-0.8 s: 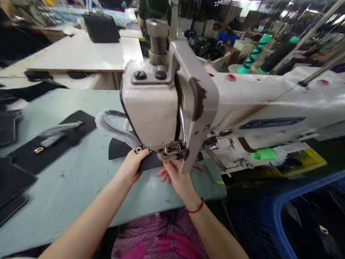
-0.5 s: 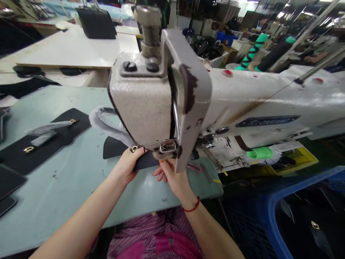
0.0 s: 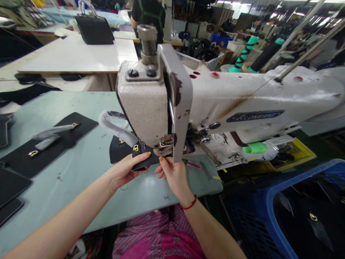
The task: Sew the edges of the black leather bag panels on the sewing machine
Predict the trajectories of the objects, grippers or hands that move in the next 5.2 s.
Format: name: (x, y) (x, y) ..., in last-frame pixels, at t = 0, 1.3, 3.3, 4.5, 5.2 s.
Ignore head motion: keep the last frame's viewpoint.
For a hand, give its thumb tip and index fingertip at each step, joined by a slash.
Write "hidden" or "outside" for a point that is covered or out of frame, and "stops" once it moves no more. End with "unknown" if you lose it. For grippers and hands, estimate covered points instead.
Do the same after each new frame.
black leather bag panel with wrapped handle: (132, 150) (133, 148) (132, 148) hidden (137, 91)
pink thread snips: (193, 165) (193, 165) (189, 162) (144, 165) (189, 170)
left hand: (150, 157)/(149, 157) (150, 153)/(147, 154) (185, 233)/(191, 221) unknown
right hand: (161, 157)/(157, 171) (157, 156)/(150, 168) (190, 167)/(188, 161) (146, 170)/(149, 170) (189, 172)/(189, 169)

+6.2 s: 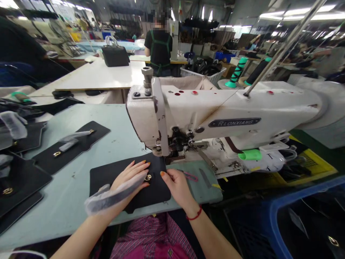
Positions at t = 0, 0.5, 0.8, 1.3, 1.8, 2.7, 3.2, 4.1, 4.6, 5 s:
black leather bag panel with wrapped handle: (131, 183) (119, 186) (115, 186) (118, 182) (120, 178) (118, 177) (114, 177) (113, 175) (120, 168) (131, 165)
left hand: (145, 181)/(148, 171) (140, 183)/(148, 173) (140, 183)/(149, 171) (142, 177)/(147, 165) (142, 173)/(146, 165) (143, 169)/(144, 161) (143, 170)/(145, 162) (144, 162)/(146, 161) unknown
right hand: (162, 172)/(167, 183) (162, 169)/(169, 182) (162, 170)/(169, 182) (162, 164)/(170, 174) (162, 177)/(163, 187) (163, 177)/(161, 189) (162, 179)/(160, 191) (163, 171)/(161, 185) (161, 160)/(159, 175) (160, 157)/(159, 173)

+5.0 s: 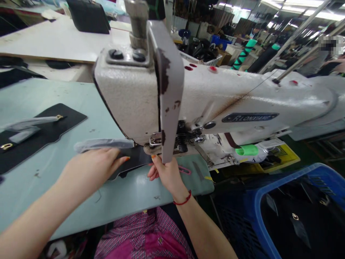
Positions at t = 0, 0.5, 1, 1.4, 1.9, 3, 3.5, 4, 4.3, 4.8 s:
black leather bag panel with wrapped handle: (116, 162) (116, 162) (113, 161) (114, 161) (111, 160) (118, 184) (120, 190) (135, 209) (148, 207) (148, 196)
right hand: (153, 153)/(150, 170) (153, 155)/(152, 168) (154, 158)/(153, 168) (155, 157)/(155, 167) (152, 173)/(149, 185) (162, 173)/(157, 173) (146, 155)/(145, 170) (148, 158)/(155, 173) (151, 158)/(161, 170) (156, 186)/(166, 193)

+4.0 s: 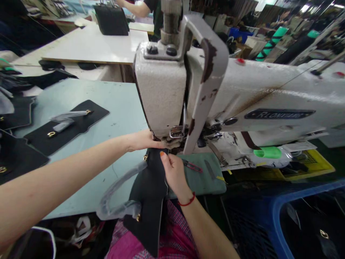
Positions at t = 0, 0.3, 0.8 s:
black leather bag panel with wrapped handle: (150, 198) (162, 198) (161, 188)
right hand: (162, 153)/(168, 167) (165, 153)/(174, 165) (170, 179)/(179, 187)

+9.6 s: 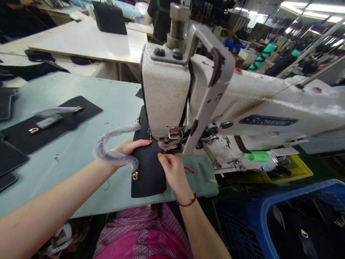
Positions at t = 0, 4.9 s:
right hand: (160, 155)/(163, 169) (172, 153)/(175, 163)

